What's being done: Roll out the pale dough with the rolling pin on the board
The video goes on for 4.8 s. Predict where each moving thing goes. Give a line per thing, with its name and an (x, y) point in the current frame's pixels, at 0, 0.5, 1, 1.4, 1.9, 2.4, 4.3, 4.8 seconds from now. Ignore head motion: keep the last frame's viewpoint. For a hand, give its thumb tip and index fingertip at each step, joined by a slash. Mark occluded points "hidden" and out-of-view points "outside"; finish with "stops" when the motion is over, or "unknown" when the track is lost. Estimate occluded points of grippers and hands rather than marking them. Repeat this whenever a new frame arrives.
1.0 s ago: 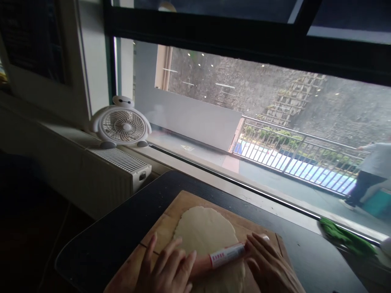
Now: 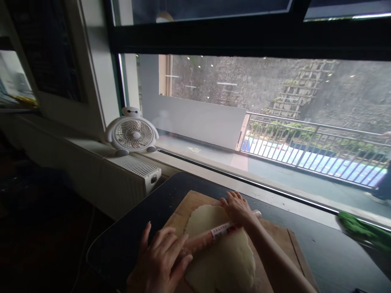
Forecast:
wooden rolling pin with red and white label: (211, 235) (214, 243) (211, 230) (210, 231) (218, 250) (214, 243) hidden hidden
pale flat dough: (219, 248) (219, 248) (219, 248) (219, 248) (219, 248) (219, 248) (218, 223) (234, 231)
left hand: (188, 252)/(192, 237) (188, 255)/(194, 238) (188, 241)/(192, 230) (181, 243)/(190, 232) (188, 262)/(196, 244) (184, 255)/(194, 240) (218, 196)/(220, 203) (225, 203)/(228, 203)
right hand: (223, 198)/(227, 193) (235, 211)/(236, 203) (227, 200)/(230, 194) (228, 201)/(232, 193) (243, 224)/(238, 216) (231, 212)/(229, 204) unknown

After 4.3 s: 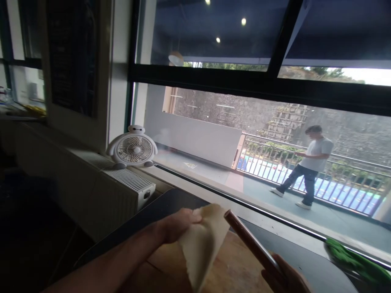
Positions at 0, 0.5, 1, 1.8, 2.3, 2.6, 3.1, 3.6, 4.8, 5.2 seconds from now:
wooden rolling pin with red and white label: hidden hidden (228, 261) (223, 267) (235, 257) (231, 273) (232, 259) (236, 253) (237, 257) (236, 259)
pale flat dough: (205, 242) (218, 251) (186, 259) (179, 263) (188, 266) (180, 271) (185, 262) (188, 259) (192, 262) (190, 264)
left hand: (206, 214)/(208, 221) (212, 222)/(215, 222) (185, 228)/(181, 238) (174, 220)/(180, 229) (175, 221)/(180, 230) (175, 220)/(180, 229) (176, 221)/(179, 231) (178, 220)/(180, 231) (179, 221)/(183, 228) (179, 221)/(184, 228)

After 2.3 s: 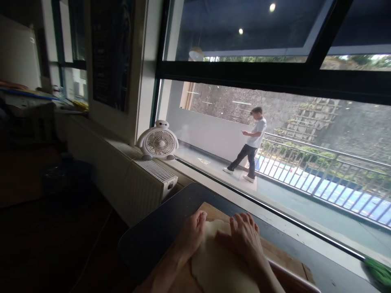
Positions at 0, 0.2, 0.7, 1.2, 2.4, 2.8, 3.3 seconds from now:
wooden rolling pin with red and white label: (264, 260) (260, 276) (260, 262) (264, 256) (265, 260) (264, 263) (265, 269)
pale flat dough: (219, 260) (212, 264) (214, 256) (219, 253) (222, 257) (220, 259) (216, 258)

